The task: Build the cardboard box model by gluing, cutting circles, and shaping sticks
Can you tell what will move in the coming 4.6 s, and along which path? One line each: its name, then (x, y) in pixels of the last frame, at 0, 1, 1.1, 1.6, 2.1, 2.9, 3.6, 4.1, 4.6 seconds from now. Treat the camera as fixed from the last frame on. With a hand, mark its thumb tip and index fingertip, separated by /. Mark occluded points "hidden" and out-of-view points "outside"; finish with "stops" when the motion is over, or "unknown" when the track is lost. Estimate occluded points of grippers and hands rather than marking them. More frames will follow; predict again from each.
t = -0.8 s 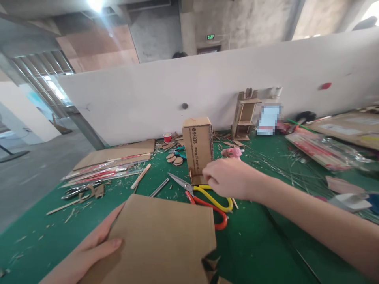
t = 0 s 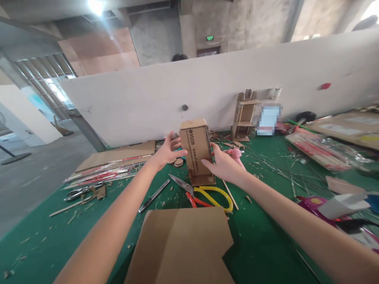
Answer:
printed cardboard box model: (197, 151) (143, 145) (149, 152) stops
thin dark pencil: hidden (136, 198) (136, 198) (136, 198) (136, 198) (136, 198) (136, 198) (141, 190) (177, 199)
small cardboard circle: hidden (183, 149) (183, 149) (183, 149) (183, 151) (176, 152) (169, 154) (175, 160) (175, 160)
left hand: (186, 152)/(178, 132) (145, 137)/(141, 130) (152, 143)/(149, 136) (149, 144)/(146, 140) (149, 145)/(145, 140) (145, 147)/(140, 137) (144, 182)/(136, 189) (136, 196)/(132, 202) (171, 207)/(175, 205)
right hand: (204, 160)/(208, 145) (187, 179)/(184, 169) (185, 178)/(182, 171) (183, 170)/(183, 169) (180, 154)/(181, 152) (170, 163)/(164, 153) (173, 162)/(167, 153) (201, 190)/(200, 190) (204, 192)/(199, 189)

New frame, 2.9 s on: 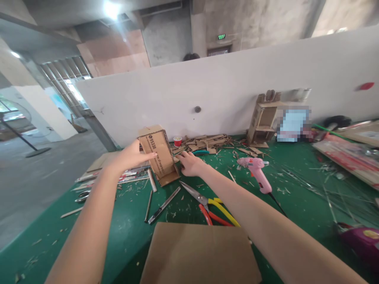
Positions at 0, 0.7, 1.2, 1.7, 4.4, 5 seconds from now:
flat cardboard sheet: (200, 256) (200, 256) (200, 256) (200, 256) (216, 266) (216, 282)
red and yellow scissors: (205, 203) (205, 203) (206, 200) (208, 202) (217, 190) (217, 190)
thin dark pencil: (149, 206) (149, 206) (152, 200) (193, 217) (156, 197) hidden
small cardboard circle: (189, 158) (182, 160) (189, 168) stops
left hand: (158, 153)/(152, 141) (157, 194)/(147, 200) (147, 205)/(143, 212) (187, 226)/(190, 222) (158, 193)/(160, 193) (172, 212)/(173, 215)
right hand: (182, 169)/(176, 157) (186, 169)/(179, 159) (220, 205)/(218, 204) (223, 208)/(217, 203) (240, 202)/(228, 196) (240, 239)/(235, 232)

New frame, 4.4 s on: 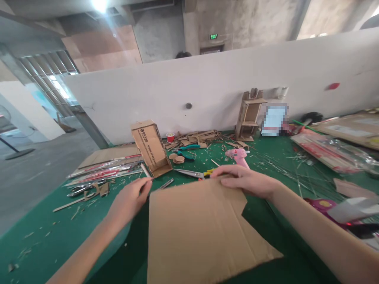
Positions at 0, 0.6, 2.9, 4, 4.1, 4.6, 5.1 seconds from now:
flat cardboard sheet: (198, 230) (200, 247) (211, 246) stops
white marker pen: (146, 171) (146, 171) hidden (241, 190) (238, 195) (237, 202) (240, 196)
thin dark pencil: (148, 181) hidden (173, 192) stops
left hand: (150, 180)/(153, 182) (164, 197)/(165, 201) unknown
right hand: (222, 182)/(212, 179) (222, 213)/(219, 210) (205, 223)/(191, 196) (222, 184)/(223, 194) (218, 188)/(216, 196) (217, 194)/(217, 195) (220, 194)/(226, 199)

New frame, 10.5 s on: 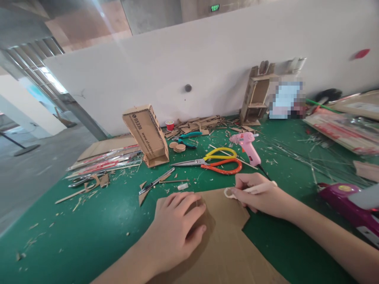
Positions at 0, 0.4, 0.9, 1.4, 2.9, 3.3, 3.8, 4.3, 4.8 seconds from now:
white marker pen: (255, 189) (258, 187) (256, 186) (253, 190) (260, 187) (261, 188) (254, 189) (264, 184) (262, 184)
right hand: (230, 192)/(243, 197) (236, 186)/(246, 193) (231, 183)/(241, 191) (228, 188)/(238, 195) (237, 185)/(247, 192) (237, 187)/(248, 194) (229, 192)/(241, 196) (238, 183)/(248, 190) (236, 181)/(246, 188)

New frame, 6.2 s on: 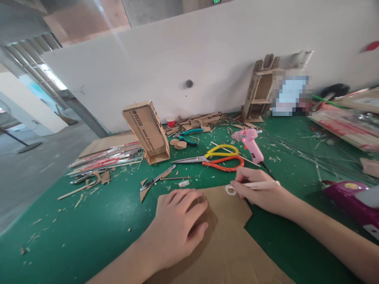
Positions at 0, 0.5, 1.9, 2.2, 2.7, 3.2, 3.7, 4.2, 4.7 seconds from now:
flat cardboard sheet: (217, 237) (217, 237) (217, 237) (217, 237) (217, 237) (217, 237) (204, 232) (160, 194) (157, 199)
red and yellow scissors: (205, 159) (205, 159) (205, 159) (205, 159) (205, 159) (206, 158) (231, 151) (256, 163) (243, 179)
white marker pen: (257, 185) (261, 182) (242, 197) (237, 202) (188, 164) (144, 170) (144, 170) hidden hidden
clear marker cap: (184, 183) (184, 183) (202, 192) (206, 203) (172, 168) (130, 175) (130, 175) hidden hidden
left hand: (203, 222)/(211, 208) (203, 222)/(211, 207) (192, 193)/(202, 186) (199, 204)/(208, 201) (162, 173)/(167, 167) (133, 165)/(134, 160) (194, 234)/(185, 195) (145, 176)/(134, 172) (144, 180)/(130, 175)
right hand: (232, 183)/(242, 190) (237, 179)/(248, 186) (230, 202)/(230, 198) (226, 210)/(227, 209) (237, 174)/(226, 168) (227, 157)/(218, 154) (223, 164)/(240, 165) (260, 186)/(257, 183) (253, 202)/(253, 191)

